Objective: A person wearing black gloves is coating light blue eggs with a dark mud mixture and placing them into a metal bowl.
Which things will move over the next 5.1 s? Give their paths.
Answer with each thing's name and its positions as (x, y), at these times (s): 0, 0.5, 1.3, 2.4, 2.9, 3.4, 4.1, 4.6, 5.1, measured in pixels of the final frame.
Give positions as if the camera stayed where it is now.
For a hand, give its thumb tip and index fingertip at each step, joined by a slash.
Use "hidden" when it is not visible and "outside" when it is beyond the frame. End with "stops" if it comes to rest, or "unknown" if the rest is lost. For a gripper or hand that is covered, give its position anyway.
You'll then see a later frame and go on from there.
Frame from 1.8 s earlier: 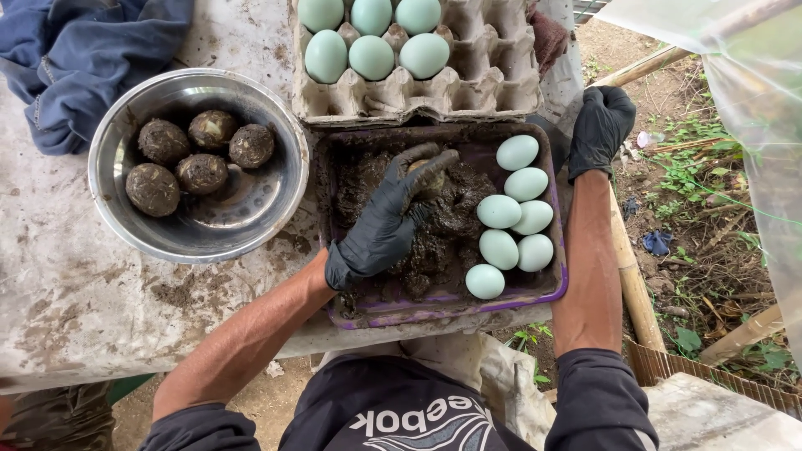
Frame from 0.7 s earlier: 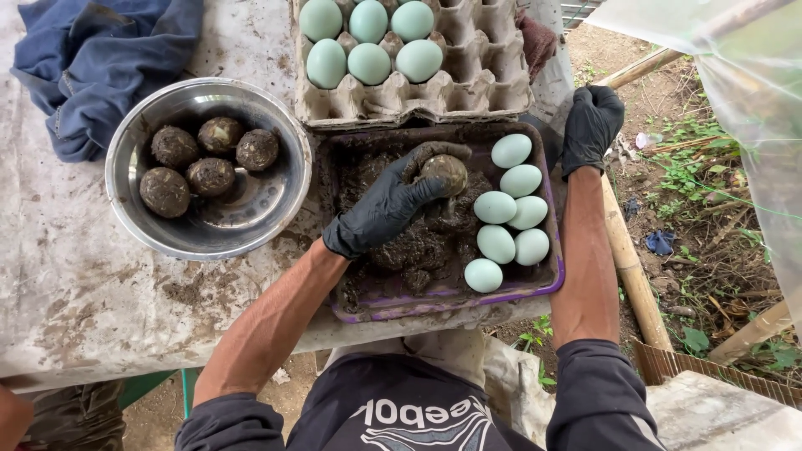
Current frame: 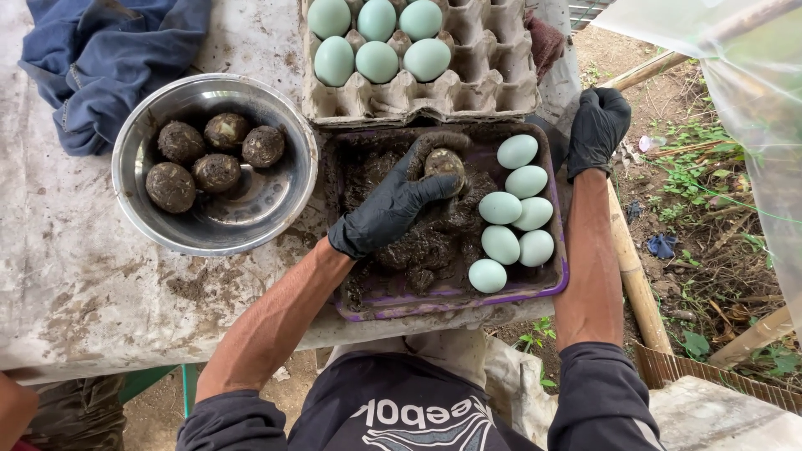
mud-coated egg: (444, 170) (446, 175) (436, 172) (425, 164) (429, 152) (430, 161) (416, 157) (429, 169) (438, 159)
left hand: (464, 177)/(452, 132) (472, 195)/(466, 132) (436, 146)/(455, 139) (454, 164)/(450, 142) (438, 147)/(440, 123) (443, 153)/(442, 119) (445, 161)/(437, 151) (443, 155)/(453, 152) (449, 162)/(440, 125)

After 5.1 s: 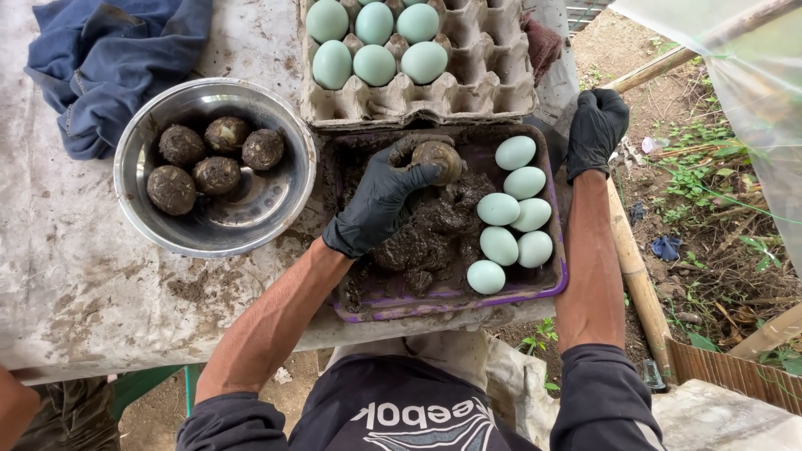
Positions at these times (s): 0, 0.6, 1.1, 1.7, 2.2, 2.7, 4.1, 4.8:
mud-coated egg: (435, 162) (430, 168) (425, 179) (436, 177) (422, 171) (425, 171) (439, 171) (433, 167)
left hand: (446, 164)/(437, 128) (445, 166)/(445, 135) (444, 168)/(444, 169) (453, 175)/(460, 158) (438, 161)/(442, 171) (429, 146)/(445, 149) (452, 177)/(440, 137) (432, 147)/(433, 145)

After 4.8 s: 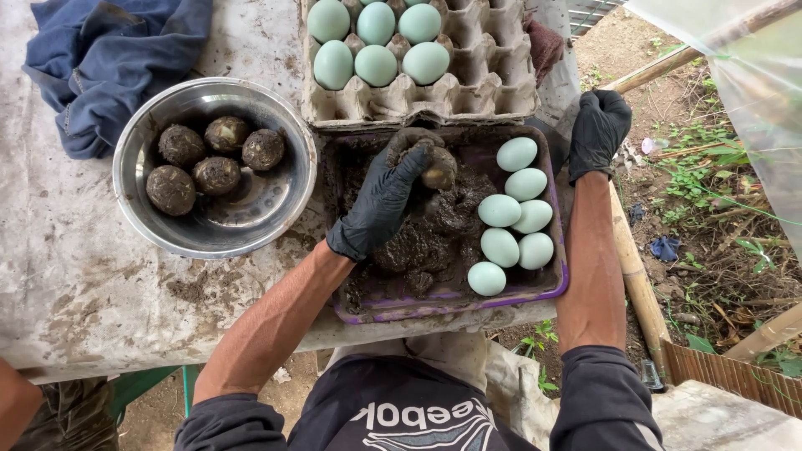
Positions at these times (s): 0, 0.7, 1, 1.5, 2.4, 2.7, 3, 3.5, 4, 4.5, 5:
mud-coated egg: (436, 168) (455, 213) (445, 228) (418, 252) (448, 198) (452, 194) (425, 184) (440, 190) (430, 184) (442, 181) (405, 178)
left hand: (435, 148)/(436, 146) (470, 209)/(470, 196) (471, 238)/(460, 222) (424, 276)/(448, 234) (464, 215)/(471, 188) (476, 221)/(466, 160) (453, 198)/(442, 164) (464, 218)/(457, 164) (452, 184)/(453, 158) (444, 174)/(450, 133) (404, 139)/(423, 149)

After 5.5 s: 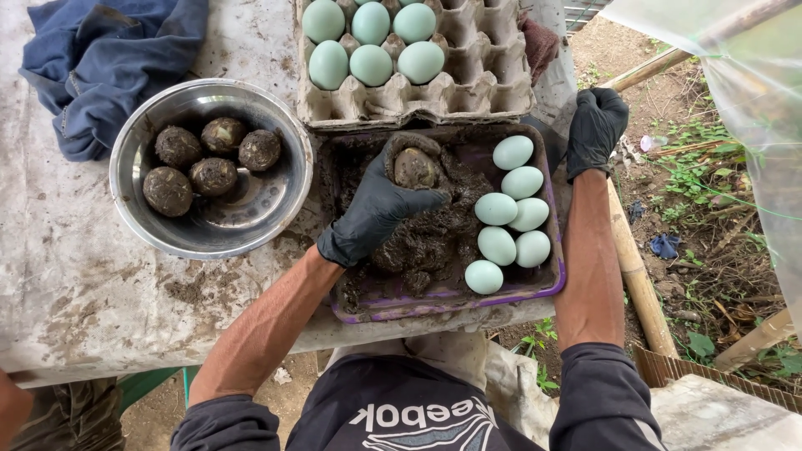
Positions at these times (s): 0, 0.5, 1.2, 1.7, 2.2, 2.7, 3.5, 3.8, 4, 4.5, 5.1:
mud-coated egg: (415, 170) (427, 174) (417, 172) (423, 161) (419, 163) (420, 158) (429, 164) (412, 160) (402, 158) (421, 160) (406, 152)
left hand: (446, 189)/(436, 144) (446, 169)/(440, 128) (424, 156)/(444, 165) (450, 171)/(422, 125) (439, 169)/(433, 145) (426, 164)/(434, 130) (444, 166)/(406, 130) (431, 160)/(432, 140) (419, 150)/(426, 147) (431, 166)/(409, 125) (412, 162)/(398, 107)

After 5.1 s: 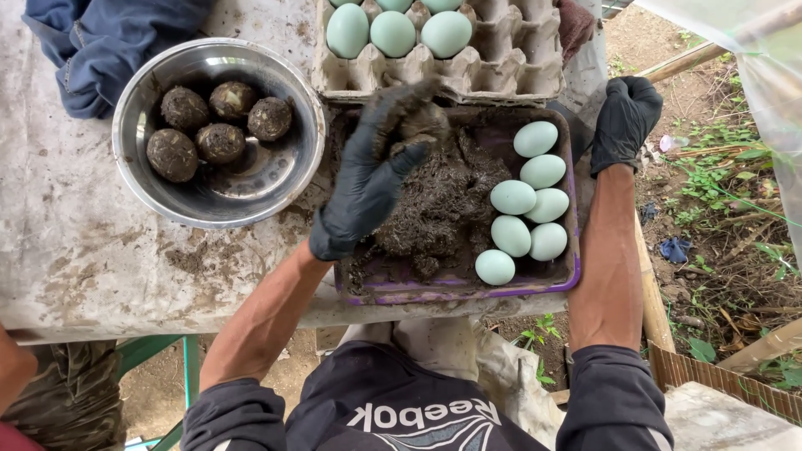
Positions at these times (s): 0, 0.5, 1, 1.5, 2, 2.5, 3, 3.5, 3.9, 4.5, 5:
mud-coated egg: (421, 128) (287, 138) (284, 149) stops
light blue egg: (495, 267) (495, 267) (495, 267) (495, 267) (495, 267) (475, 254) (470, 247) (408, 171) (419, 199) (437, 152) (443, 155)
left hand: (426, 139)/(416, 78) (306, 141)/(293, 105) (261, 140)/(280, 125) (412, 178)/(458, 153) (485, 246)/(520, 240) (482, 262)/(487, 253) (473, 253)/(488, 245) (384, 170)/(408, 159) (386, 196)/(426, 176) (458, 169)/(459, 131) (454, 166)/(463, 130)
right hand: (615, 82)/(611, 96) (611, 81)/(608, 92) (611, 82)/(606, 88) (611, 83)/(607, 90) (610, 82)/(610, 98) (613, 83)/(609, 95) (612, 83)/(608, 90) (612, 83)/(609, 91) (613, 82)/(608, 87) (609, 83)/(608, 78) (611, 79)/(610, 76)

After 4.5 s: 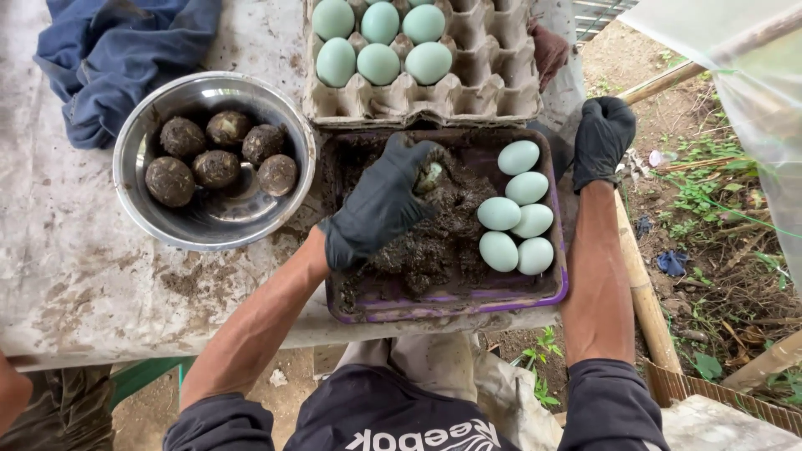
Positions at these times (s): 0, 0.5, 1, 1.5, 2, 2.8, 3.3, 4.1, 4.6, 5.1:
light blue egg: (426, 174) (432, 176) (434, 186) (420, 162) (430, 172) (424, 157) (420, 160) (410, 178) (422, 159) (412, 159)
left hand: (446, 190)/(445, 154) (443, 187)/(450, 153) (444, 214)/(442, 153) (423, 183)/(459, 140) (447, 193)/(441, 131) (422, 137)/(432, 110) (438, 165)/(439, 124) (422, 161)/(433, 169) (440, 175)/(437, 137) (416, 145)/(421, 135)

